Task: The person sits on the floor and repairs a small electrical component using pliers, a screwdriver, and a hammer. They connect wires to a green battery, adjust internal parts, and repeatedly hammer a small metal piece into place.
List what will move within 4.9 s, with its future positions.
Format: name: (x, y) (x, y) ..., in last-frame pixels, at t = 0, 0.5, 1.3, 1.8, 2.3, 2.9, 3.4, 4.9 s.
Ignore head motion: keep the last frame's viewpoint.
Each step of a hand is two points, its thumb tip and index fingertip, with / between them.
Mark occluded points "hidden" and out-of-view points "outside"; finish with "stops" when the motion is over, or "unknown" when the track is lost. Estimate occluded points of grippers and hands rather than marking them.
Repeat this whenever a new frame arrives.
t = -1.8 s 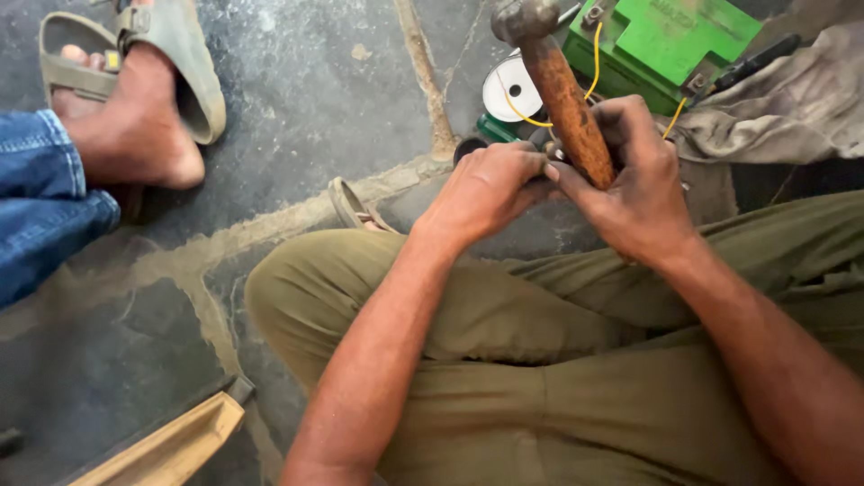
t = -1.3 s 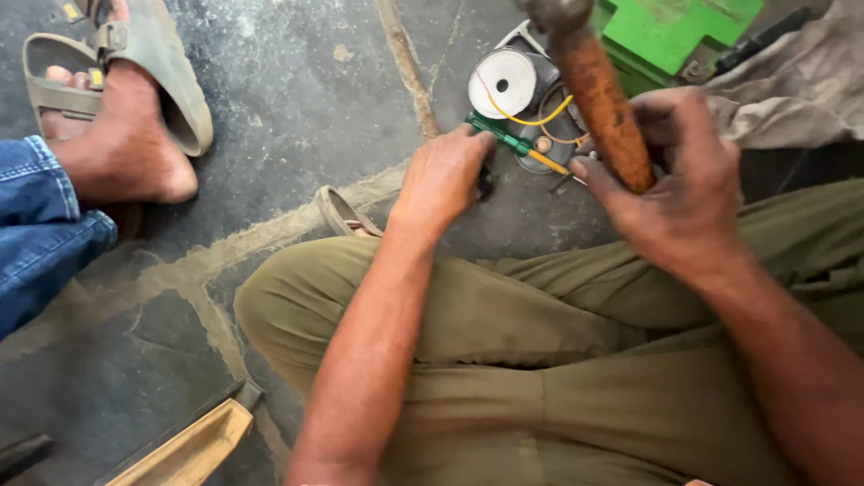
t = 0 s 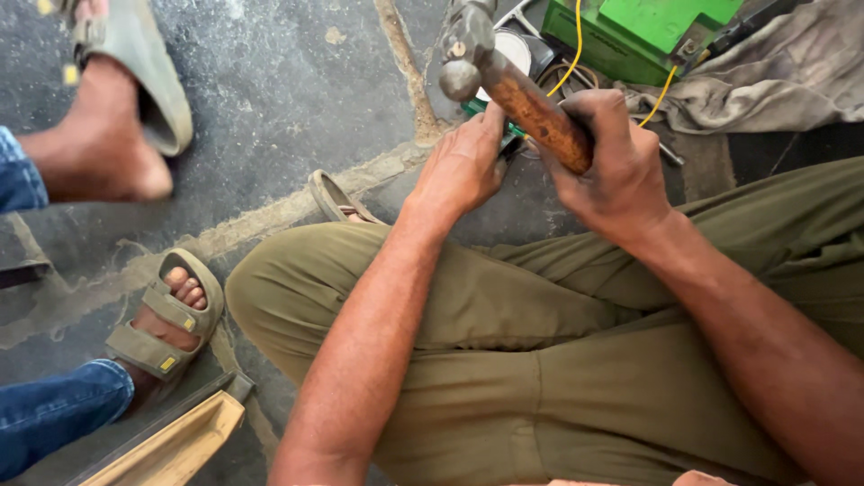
ball-peen hammer with wooden handle: (524, 105) (521, 113) (502, 126) (635, 146) (560, 176) (841, 153) (587, 180) (655, 121)
round black horn housing: (506, 151) (506, 151) (501, 160) (497, 166) hidden hidden (490, 161) hidden
left hand: (496, 159)/(498, 113) (499, 158)/(502, 127) (520, 155)/(522, 140) (510, 141)/(503, 134) (508, 138)/(511, 121) (498, 134)/(513, 111) (506, 130)/(508, 114) (510, 122)/(503, 117)
right hand: (538, 144)/(576, 105) (550, 154)/(570, 112) (556, 160)/(568, 122) (624, 225)/(678, 117) (582, 246)/(587, 149) (661, 251)/(704, 145) (607, 251)/(640, 162) (656, 221)/(726, 102)

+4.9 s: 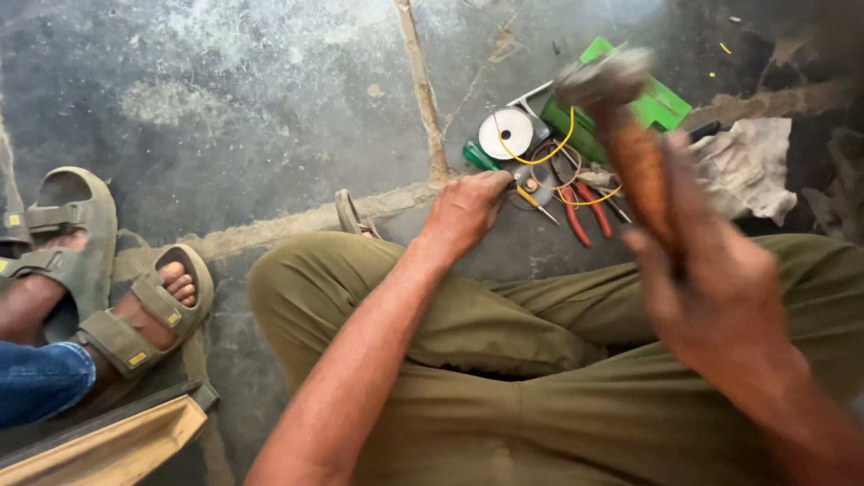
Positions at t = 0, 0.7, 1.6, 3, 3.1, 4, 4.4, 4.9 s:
ball-peen hammer with wooden handle: (640, 169) (696, 206) (544, 201) (632, 177) (650, 188) (562, 191) (552, 149) (516, 219)
round black horn housing: hidden hidden hidden hidden hidden (493, 224) (493, 229) (529, 180)
thin metal rod: hidden (510, 183) (496, 179) (495, 180) (494, 183) (525, 244) stops
left hand: (506, 194)/(500, 191) (498, 198)/(500, 185) (495, 195)/(497, 185) (500, 195)/(495, 192) (499, 197)/(493, 196) (484, 204)/(484, 204) (491, 220)/(489, 200) (514, 186)/(508, 165)
right hand: (637, 242)/(685, 152) (632, 247)/(693, 167) (571, 263)/(583, 186) (658, 257)/(714, 167) (637, 242)/(703, 157) (585, 259)/(603, 185) (567, 201)/(575, 147) (537, 242)/(522, 226)

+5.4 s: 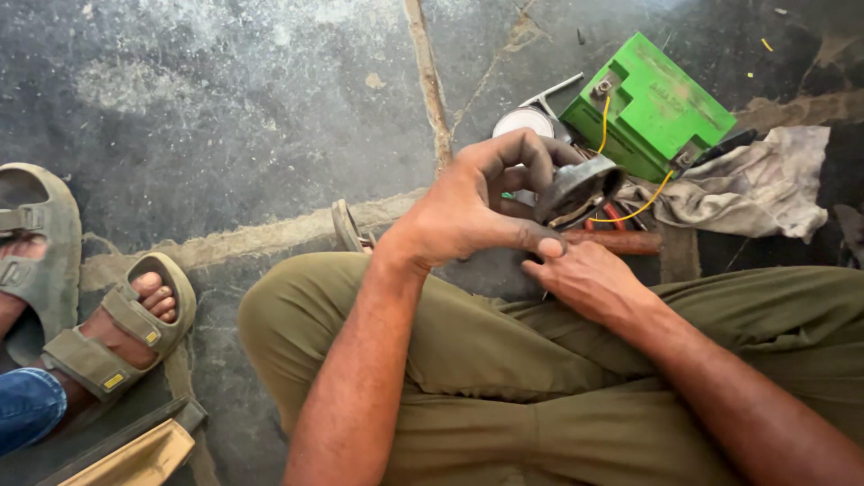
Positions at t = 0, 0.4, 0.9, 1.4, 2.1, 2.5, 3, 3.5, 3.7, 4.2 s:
ball-peen hammer with wooden handle: (574, 243) (574, 243) (574, 243) (530, 269) (542, 275) (542, 275) (542, 275) (542, 275) (542, 275) (522, 284)
round black horn housing: (581, 193) (575, 191) (520, 119) (498, 202) (513, 221) (516, 216) (523, 217) (523, 224) (536, 225) (537, 222)
thin metal rod: (548, 285) (541, 279) (494, 242) (530, 239) (611, 231) (553, 249) hidden hidden hidden (547, 260)
left hand: (555, 246)/(533, 190) (558, 252)/(538, 188) (515, 143)/(515, 92) (494, 218)/(494, 186) (502, 242)/(506, 188) (502, 234)/(522, 195) (516, 230)/(519, 194) (528, 219)/(529, 198) (529, 225)/(540, 201) (533, 215)/(536, 207)
right hand: (546, 279)/(536, 268) (551, 266)/(526, 234) (550, 263)/(537, 235) (554, 272)/(555, 250) (577, 230)/(579, 215) (566, 233)/(567, 219) (543, 232)/(545, 218) (549, 233)/(548, 219) (546, 230)/(547, 214) (516, 286)/(518, 258)

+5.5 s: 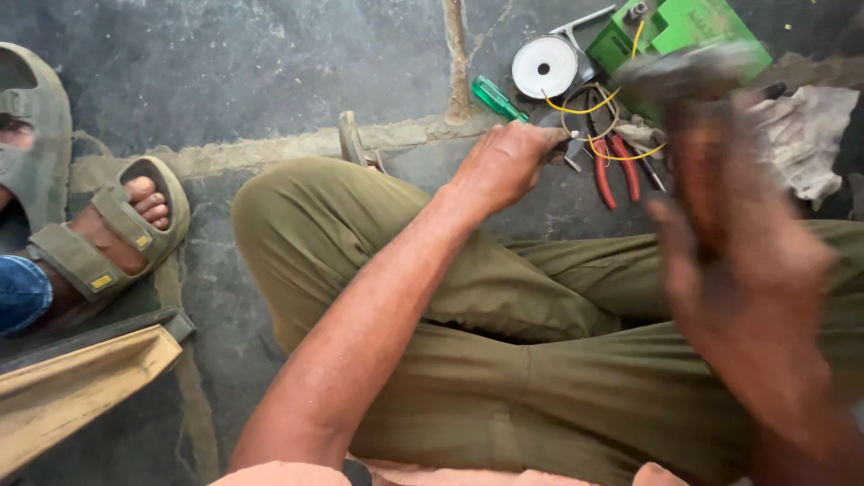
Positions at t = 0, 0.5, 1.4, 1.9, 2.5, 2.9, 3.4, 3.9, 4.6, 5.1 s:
ball-peen hammer with wooden handle: (699, 162) (716, 155) (703, 156) (766, 159) (792, 188) outside (768, 197) (709, 188) (647, 163) outside
thin metal rod: (574, 135) (578, 132) (559, 133) (563, 136) (561, 134) (559, 133) (559, 133) (556, 127) stops
left hand: (544, 150)/(558, 144) (544, 147)/(563, 133) (541, 150)/(553, 142) (542, 150)/(552, 141) (538, 149)/(552, 140) (533, 149)/(552, 136) (542, 147)/(553, 136) (535, 146)/(550, 133) (550, 141)/(545, 134) (543, 142)/(542, 137)
right hand: (674, 212)/(756, 122) (680, 204)/(773, 127) (673, 204)/(761, 103) (709, 220)/(827, 144) (639, 212)/(700, 129) (697, 213)/(806, 121) (674, 221)/(772, 151) (650, 213)/(730, 132) (630, 203)/(703, 125) (670, 211)/(748, 132)

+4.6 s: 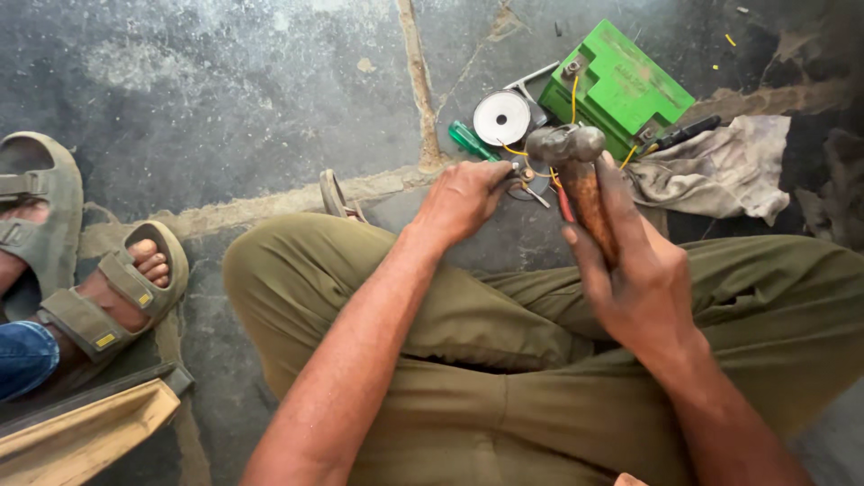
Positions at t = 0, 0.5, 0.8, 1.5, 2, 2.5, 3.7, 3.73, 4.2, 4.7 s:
ball-peen hammer with wooden handle: (585, 196) (802, 188) (582, 191) (764, 171) (741, 178) (584, 181) (549, 248) stops
round black horn housing: (508, 185) (503, 184) (500, 192) (504, 182) (499, 178) (480, 187) (465, 195) (466, 196) (465, 176) (478, 180)
thin metal rod: (516, 166) (513, 164) (514, 169) (511, 163) (505, 158) (473, 142) (597, 168) (599, 171) (602, 176) (607, 177)
left hand: (510, 181)/(506, 176) (505, 182)/(504, 179) (504, 178)/(505, 174) (507, 180)/(502, 174) (504, 177)/(494, 175) (482, 139)/(481, 139) (466, 188)/(446, 161) (466, 190)/(446, 164) (466, 185)/(456, 162) (483, 216)/(462, 157)
right hand: (575, 231)/(617, 163) (610, 235)/(655, 166) (568, 225)/(591, 149) (665, 207)/(762, 120) (659, 200)/(758, 117) (576, 213)/(583, 141) (642, 127)/(623, 143) (641, 127)/(622, 144) (634, 129)/(612, 155) (638, 132)/(615, 157)

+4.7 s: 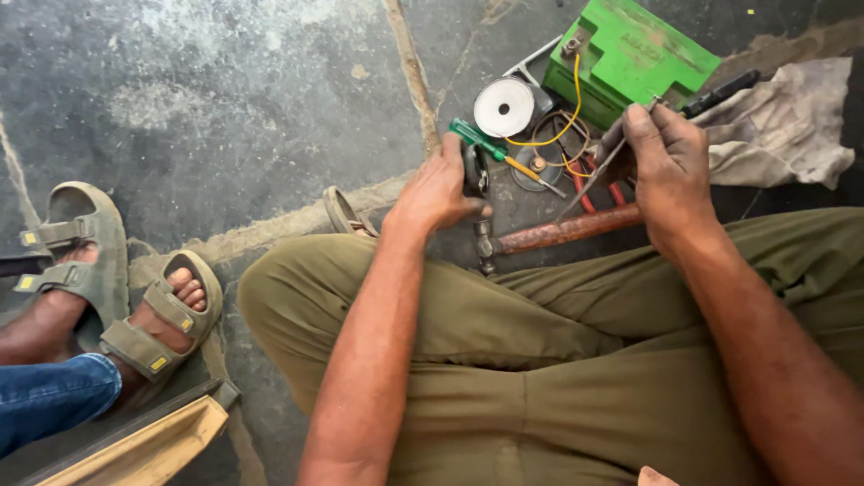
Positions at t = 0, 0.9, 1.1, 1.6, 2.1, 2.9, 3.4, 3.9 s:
round black horn housing: (475, 171) (452, 130) (420, 116) (432, 131) (432, 127) (488, 132) (502, 128) (515, 142)
thin metal rod: (605, 165) (615, 166) (618, 171) (625, 167) (609, 186) (556, 157) (569, 158) (630, 118)
left hand: (485, 208)/(456, 148) (432, 143)/(432, 101) (424, 141)/(403, 78) (440, 147)/(421, 98) (425, 144)/(423, 95) (502, 186)/(491, 87) (524, 186)/(510, 80) (539, 191)/(520, 94)
right hand: (636, 111)/(613, 140) (638, 114)/(618, 144) (646, 116)/(623, 146) (648, 118)/(627, 148) (634, 122)/(621, 153) (548, 164)/(546, 171) (566, 167)/(573, 146) (638, 130)/(628, 115)

